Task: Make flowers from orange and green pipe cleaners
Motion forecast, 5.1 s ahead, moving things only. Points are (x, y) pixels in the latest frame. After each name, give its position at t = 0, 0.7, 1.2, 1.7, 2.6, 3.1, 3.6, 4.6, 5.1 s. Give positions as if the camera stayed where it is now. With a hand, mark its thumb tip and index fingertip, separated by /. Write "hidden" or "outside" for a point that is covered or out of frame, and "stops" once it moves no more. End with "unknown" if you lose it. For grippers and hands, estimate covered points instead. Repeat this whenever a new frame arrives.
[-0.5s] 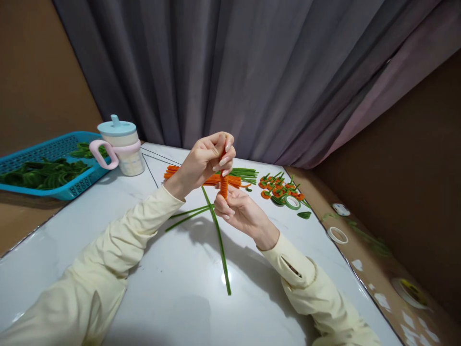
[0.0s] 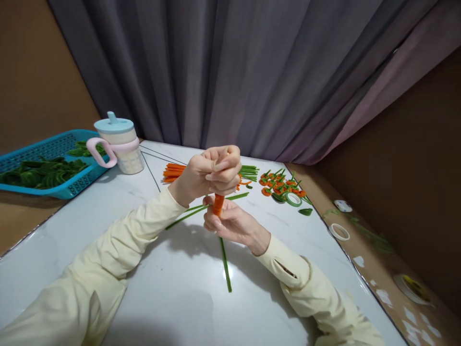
wooden stick wrapped in orange pipe cleaner: (220, 197) (232, 211) (236, 219) (241, 229) (239, 232) (233, 207) (230, 203) (235, 197) (239, 203)
white tape roll: (339, 232) (339, 232) (339, 232) (339, 232) (339, 232) hidden hidden (246, 211) (238, 210)
left hand: (232, 169)/(214, 167) (245, 185)/(236, 203) (223, 204)/(221, 216) (229, 222)/(220, 233) (230, 234)/(239, 230) (227, 211)/(229, 217) (227, 205)/(230, 210) (228, 200)/(232, 204) (228, 206)/(236, 205)
right hand: (213, 214)/(212, 210) (221, 223)/(219, 223) (245, 220)/(242, 223) (251, 215)/(246, 228) (260, 212)/(257, 222) (325, 212)/(331, 222) (325, 223)/(326, 219) (242, 209)/(247, 217) (234, 209)/(233, 216)

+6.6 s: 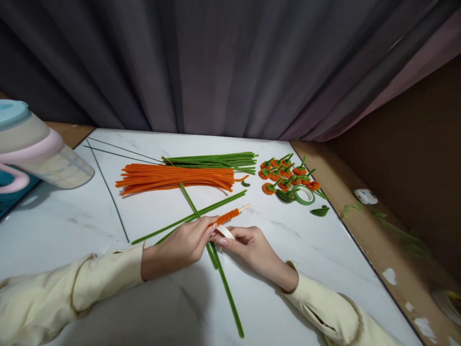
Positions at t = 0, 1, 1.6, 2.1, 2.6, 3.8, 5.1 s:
left hand: (212, 230)/(220, 224) (205, 233)/(223, 221) (208, 228)/(219, 225) (210, 228)/(213, 233) (206, 232)/(215, 236) (214, 216)/(210, 225) (212, 224)/(221, 223)
right hand: (218, 239)/(218, 249) (219, 237)/(218, 250) (218, 239)/(215, 245) (219, 237)/(215, 241) (219, 238)/(216, 246) (222, 236)/(216, 237) (220, 240)/(211, 234)

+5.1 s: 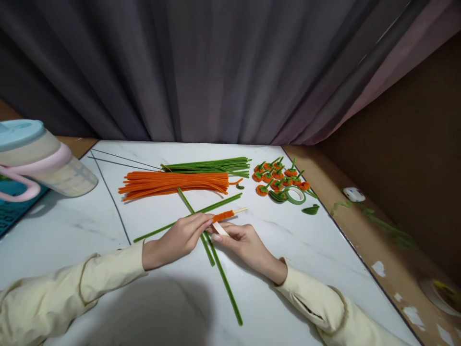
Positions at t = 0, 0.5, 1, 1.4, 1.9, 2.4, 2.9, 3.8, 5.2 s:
left hand: (208, 224)/(216, 223) (207, 228)/(217, 225) (208, 224)/(213, 225) (209, 225)/(210, 230) (209, 228)/(215, 226) (205, 231)/(220, 221) stops
right hand: (214, 237)/(207, 233) (214, 239)/(206, 237) (215, 234)/(207, 233) (215, 235)/(210, 241) (215, 234)/(220, 247) (215, 234)/(221, 246) (215, 232)/(211, 237) (216, 233)/(211, 240) (217, 228)/(209, 232)

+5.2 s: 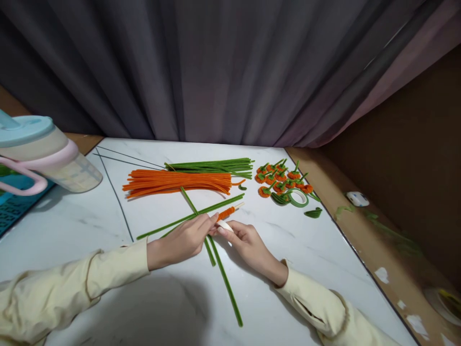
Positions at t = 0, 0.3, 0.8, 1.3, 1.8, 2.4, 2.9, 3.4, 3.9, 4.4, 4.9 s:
wooden stick wrapped in orange pipe cleaner: (225, 214) (225, 213) (218, 207) (217, 216) (218, 223) (218, 224) (219, 224) (219, 224) (219, 225) (220, 224) (217, 225)
white tape roll: (225, 227) (225, 225) (231, 221) (234, 222) (221, 225) (221, 229) (222, 228) (226, 226) (227, 225) (228, 225) (223, 227)
left hand: (203, 229)/(223, 219) (208, 224)/(220, 222) (209, 207)/(211, 210) (212, 211)/(218, 210) (216, 213)/(201, 229) (216, 214)/(200, 230) unknown
right hand: (220, 228)/(211, 232) (221, 225)/(212, 230) (231, 220)/(225, 224) (235, 232)/(227, 227) (225, 238)/(218, 238) (227, 241)/(218, 239) (228, 240)/(219, 238) (233, 240)/(220, 242) (232, 238)/(222, 244) (227, 235)/(227, 212) (222, 237)/(213, 217)

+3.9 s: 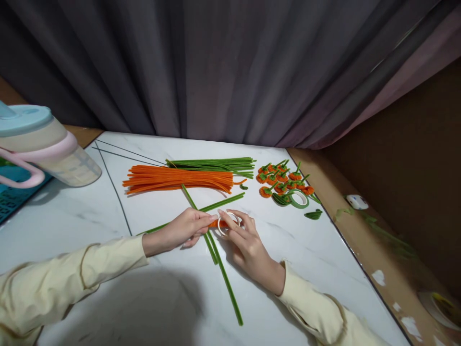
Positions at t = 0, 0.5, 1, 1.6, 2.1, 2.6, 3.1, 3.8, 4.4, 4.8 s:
right hand: (233, 237)/(223, 244) (228, 234)/(230, 212) (223, 236)/(215, 216) (223, 236)/(216, 216) (224, 234)/(218, 216) (224, 234)/(219, 214) (226, 233)/(215, 215) (226, 234)/(223, 215) (220, 234)/(218, 209) (222, 232)/(212, 205)

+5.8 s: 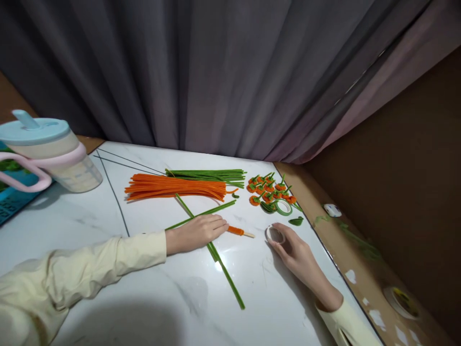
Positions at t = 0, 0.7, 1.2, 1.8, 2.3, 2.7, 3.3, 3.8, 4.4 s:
left hand: (221, 230)/(232, 230) (222, 255)/(230, 233) (224, 246)/(230, 223) (227, 232)/(231, 214) (229, 231)/(233, 211) (230, 240)/(234, 218) (235, 242)/(237, 216) (226, 244)/(234, 225) (225, 259)/(234, 239)
right hand: (271, 239)/(272, 226) (235, 261)/(233, 234) (229, 249)/(233, 226) (228, 239)/(234, 215) (229, 236)/(233, 209) (230, 241)/(233, 215) (235, 239)/(234, 214) (231, 248)/(229, 224) (233, 259)/(231, 235)

